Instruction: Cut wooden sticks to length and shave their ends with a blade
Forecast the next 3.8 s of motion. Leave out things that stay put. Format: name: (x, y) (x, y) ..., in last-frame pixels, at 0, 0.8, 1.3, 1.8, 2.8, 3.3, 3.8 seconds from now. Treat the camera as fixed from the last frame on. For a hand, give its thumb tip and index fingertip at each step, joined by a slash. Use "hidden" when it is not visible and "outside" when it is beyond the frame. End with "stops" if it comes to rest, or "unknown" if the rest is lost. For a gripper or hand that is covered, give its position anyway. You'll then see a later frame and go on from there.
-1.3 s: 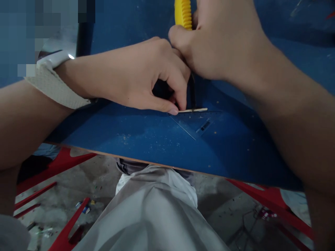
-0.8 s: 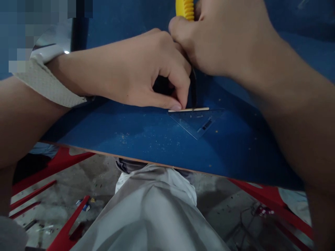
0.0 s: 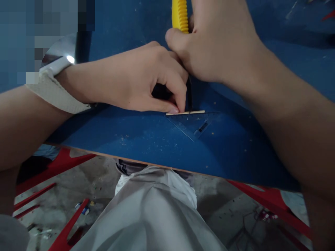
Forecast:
yellow utility knife: (182, 28) (182, 26) (184, 22) (184, 23) (185, 27) (188, 32) (213, 164)
left hand: (189, 105)/(181, 115) (185, 104)/(180, 115) (185, 101)/(178, 115) (187, 105)/(179, 116) (193, 106)/(175, 114) (188, 109)/(174, 115) (177, 107)/(168, 111)
right hand: (177, 32)/(171, 21) (178, 28)/(178, 18) (176, 25)/(184, 2) (176, 21)/(163, 3) (175, 21)/(188, 7) (178, 13)/(181, 13) (200, 151)/(190, 135)

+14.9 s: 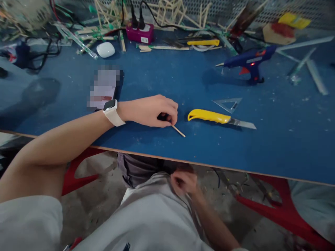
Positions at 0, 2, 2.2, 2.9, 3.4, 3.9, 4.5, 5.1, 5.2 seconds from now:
thin wooden stick: (177, 130) (177, 119) (178, 119) (178, 121) (178, 121) stops
yellow utility knife: (221, 119) hidden (218, 108) (203, 116) (195, 113) (197, 115) (198, 113) stops
left hand: (171, 123)/(170, 129) (175, 111)/(173, 118) (176, 111)/(174, 118) (175, 113)/(176, 120) (175, 111)/(175, 120) (175, 114)/(173, 118) (175, 112)/(176, 116) stops

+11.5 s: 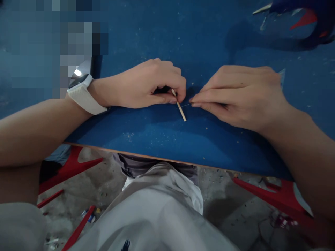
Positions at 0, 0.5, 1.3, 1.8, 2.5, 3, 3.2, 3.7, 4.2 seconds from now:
yellow utility knife: (212, 98) (211, 96) (209, 96) (209, 97) (212, 96) (216, 88) (218, 89) (215, 92) (215, 90)
left hand: (181, 98)/(177, 106) (182, 105)/(174, 108) (184, 104)/(176, 108) (178, 102)/(176, 107) (179, 104)/(171, 108) (182, 105)/(173, 109) (182, 104)/(173, 110) (183, 104)/(172, 108) (178, 102)/(170, 110)
right hand: (191, 101)/(186, 103) (189, 100)/(184, 103) (187, 101)/(181, 103) (188, 102)/(179, 104) (188, 101)/(183, 103) (196, 96)/(187, 97) (196, 96)/(188, 101) (192, 97)/(187, 105) (191, 98)/(188, 103)

